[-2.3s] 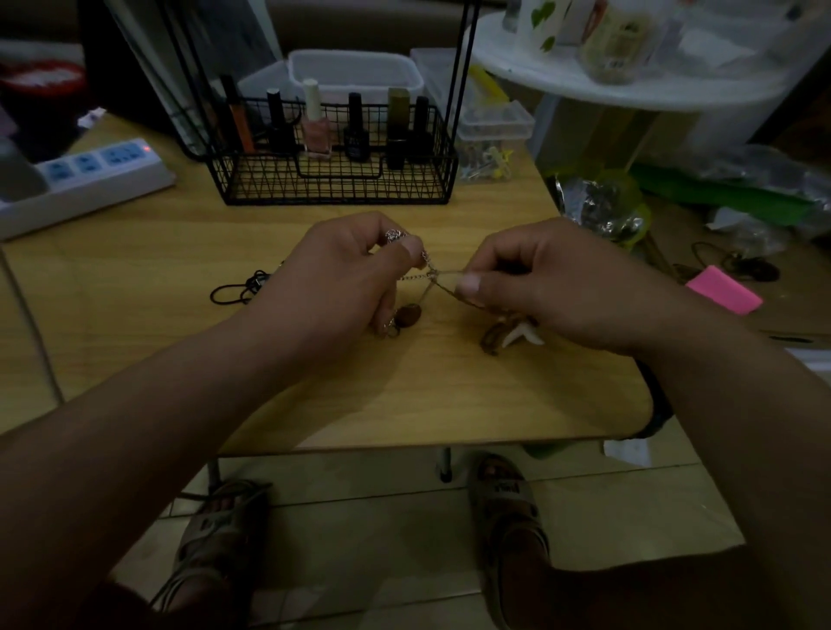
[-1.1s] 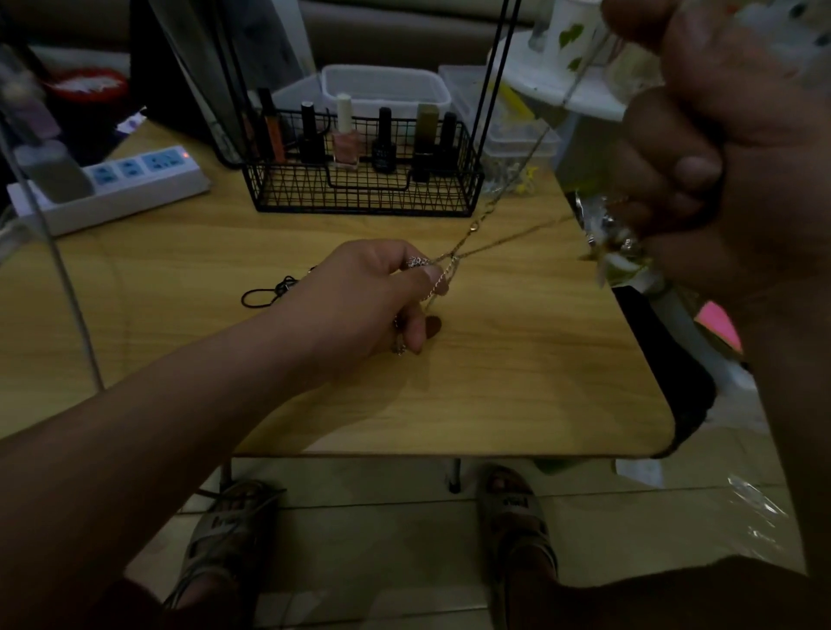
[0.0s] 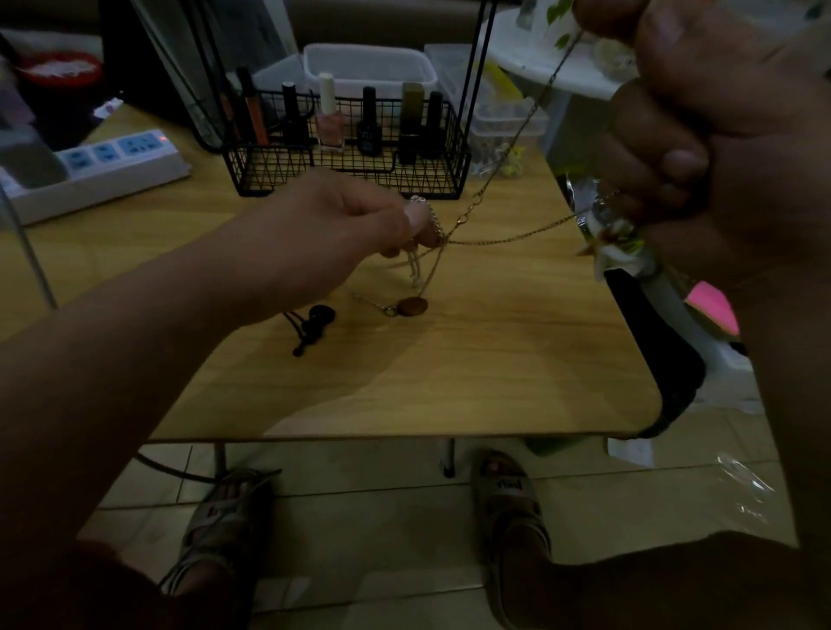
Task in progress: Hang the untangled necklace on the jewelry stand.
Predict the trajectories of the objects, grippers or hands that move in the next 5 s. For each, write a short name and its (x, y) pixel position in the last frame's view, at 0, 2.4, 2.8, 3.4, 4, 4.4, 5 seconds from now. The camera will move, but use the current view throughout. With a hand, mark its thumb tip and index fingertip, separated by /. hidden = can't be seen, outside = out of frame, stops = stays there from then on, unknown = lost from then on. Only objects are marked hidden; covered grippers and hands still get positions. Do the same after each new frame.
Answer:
silver chain necklace with dark red oval pendant: hidden hidden hidden (426, 244) (435, 211) (448, 225) (521, 231)
bronze chain necklace with white starfish pendant: hidden hidden hidden (479, 256) (487, 231) (479, 251) (424, 257)

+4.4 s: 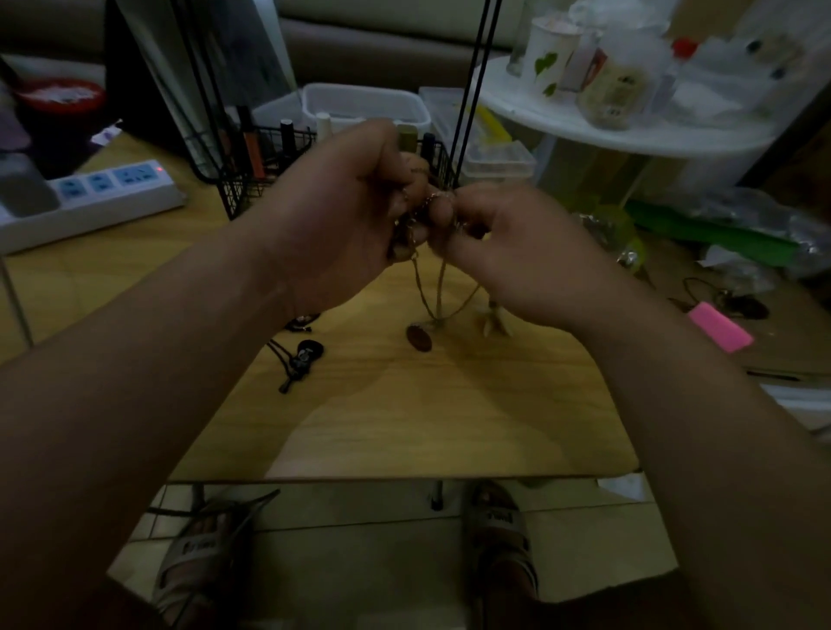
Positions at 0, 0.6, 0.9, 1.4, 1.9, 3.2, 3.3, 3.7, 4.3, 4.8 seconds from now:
silver chain necklace with dark red oval pendant: (440, 266) (511, 277) (556, 284) (520, 320) (449, 254) (472, 315) (481, 319) (406, 317) (428, 300) (415, 292)
bronze chain necklace with white starfish pendant: (470, 299) (417, 301) (448, 316) (412, 324) stops
left hand: (401, 178)/(389, 202) (401, 180)/(397, 203) (469, 281)/(459, 304) (456, 197)/(487, 240) (408, 232)/(418, 260) (405, 213)/(410, 256) (403, 202)/(403, 244) (369, 172)/(372, 200) (346, 158)/(333, 184) (361, 158)/(344, 162)

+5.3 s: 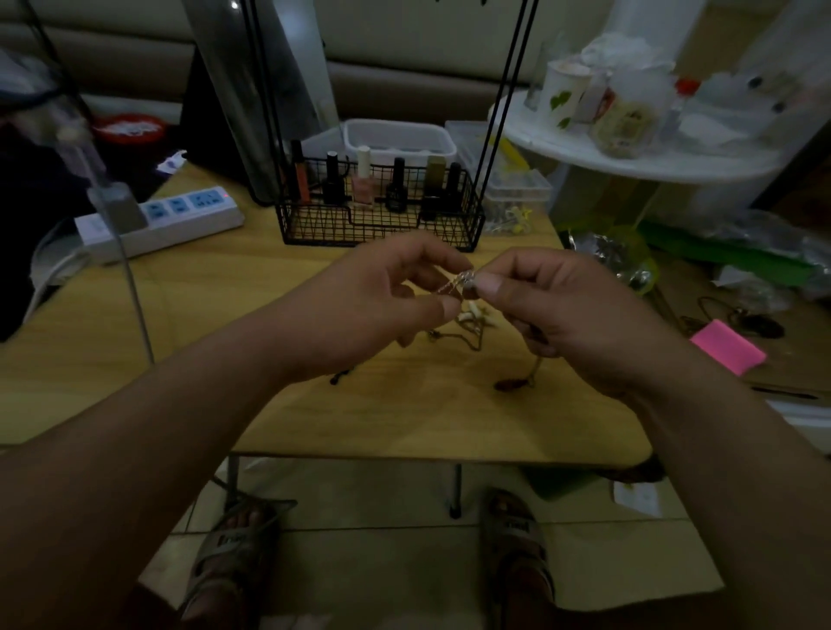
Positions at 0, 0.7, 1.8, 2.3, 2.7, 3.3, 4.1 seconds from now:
silver chain necklace with dark red oval pendant: (465, 282) (457, 296) (427, 308) (440, 296) (440, 300) (436, 293) (421, 299)
left hand: (450, 309)/(464, 283) (443, 307)/(446, 305) (425, 311)/(414, 305) (426, 304)/(425, 297) (441, 313)/(433, 311) (431, 299)/(421, 296) (404, 306)/(407, 293)
right hand: (481, 281)/(471, 300) (470, 290)/(471, 308) (435, 307)/(430, 308) (451, 302)/(451, 295) (451, 302)/(445, 297) (444, 308)/(437, 305) (434, 293)/(426, 317)

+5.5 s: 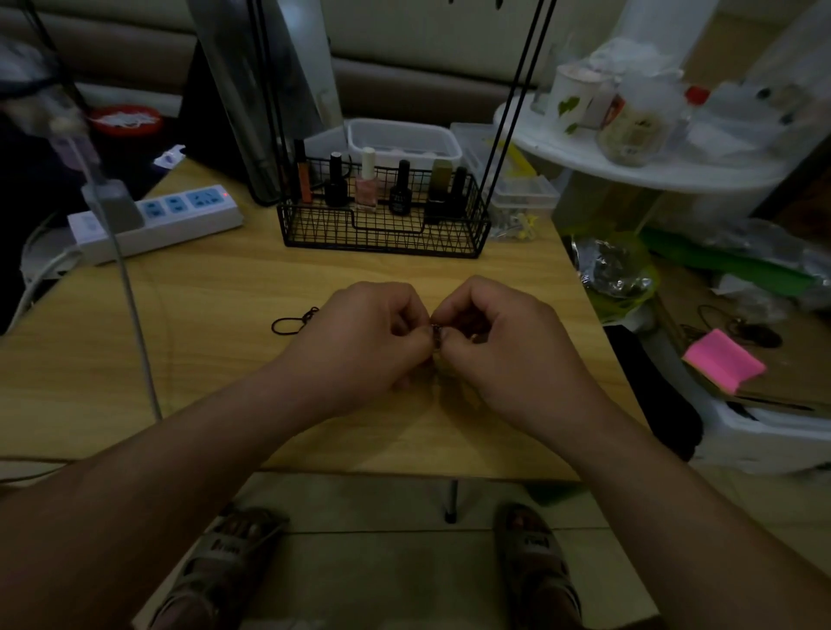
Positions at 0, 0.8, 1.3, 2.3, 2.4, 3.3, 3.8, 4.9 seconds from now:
silver chain necklace with dark red oval pendant: (436, 336) (442, 313) (442, 311) (470, 301) (466, 300) (453, 310) (452, 312) (465, 306)
left hand: (433, 333)/(429, 340) (430, 316)/(429, 321) (432, 309)/(431, 315) (443, 311)/(451, 313) (435, 304)/(450, 314) (438, 311)/(434, 312) (440, 332)/(439, 316) (409, 236)/(443, 242)
right hand: (440, 333)/(435, 323) (450, 316)/(454, 305) (446, 311)/(442, 310) (480, 283)/(472, 293) (478, 291)/(466, 296) (459, 300)/(466, 312) (459, 304)/(457, 309) (498, 274)/(498, 285)

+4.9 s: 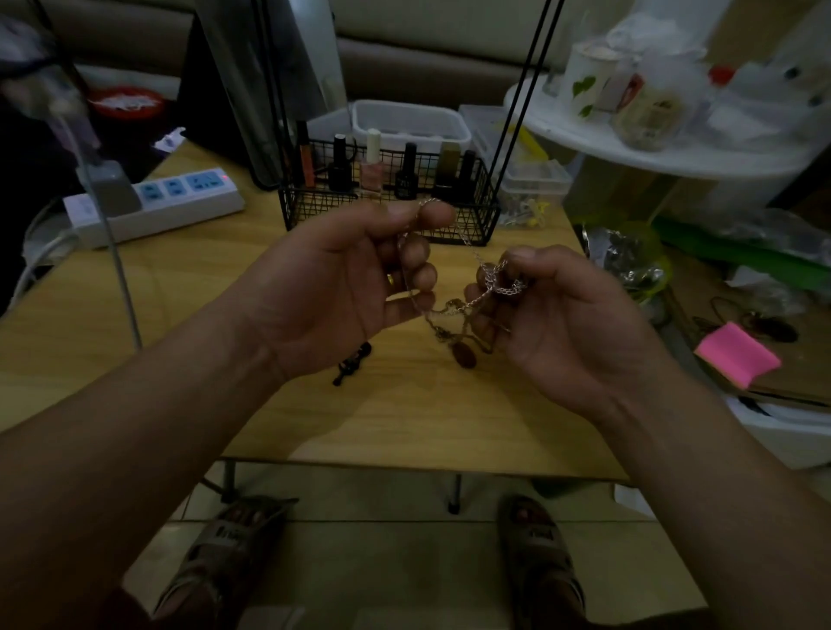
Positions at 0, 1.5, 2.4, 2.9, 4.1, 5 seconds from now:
silver chain necklace with dark red oval pendant: (474, 294) (463, 310) (460, 325) (436, 315) (459, 296) (484, 247)
left hand: (416, 219)/(452, 225) (454, 307)/(454, 305) (444, 306)/(455, 303) (423, 282)/(430, 288) (442, 286)/(444, 290) (440, 263)/(442, 277)
right hand: (509, 260)/(510, 271) (480, 294)/(475, 318) (489, 271)/(494, 294) (446, 356)/(447, 328) (455, 321)/(465, 327) (532, 244)/(515, 270)

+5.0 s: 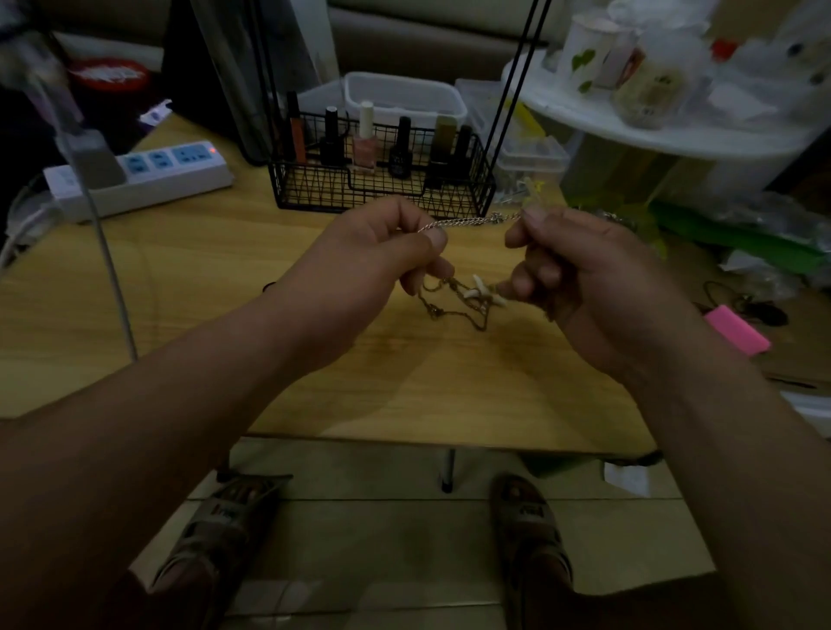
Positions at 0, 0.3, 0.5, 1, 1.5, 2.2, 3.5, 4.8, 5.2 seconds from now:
silver chain necklace with dark red oval pendant: (478, 221) (476, 237) (478, 242) (477, 252) (472, 263) (464, 256) (455, 285) stops
left hand: (433, 237)/(435, 252) (451, 246)/(472, 257) (454, 250)/(468, 260) (457, 259)/(463, 267) (456, 278)/(476, 287) (453, 263)/(453, 263) (454, 284)/(457, 255) (446, 267)/(445, 270) (449, 260)/(448, 268)
right hand: (526, 218)/(509, 244) (522, 223)/(494, 251) (510, 250)/(488, 264) (490, 262)/(483, 264) (537, 222)/(529, 233) (477, 261)/(470, 268) (461, 283)/(459, 283) (479, 260)/(476, 271) (470, 277)/(469, 254)

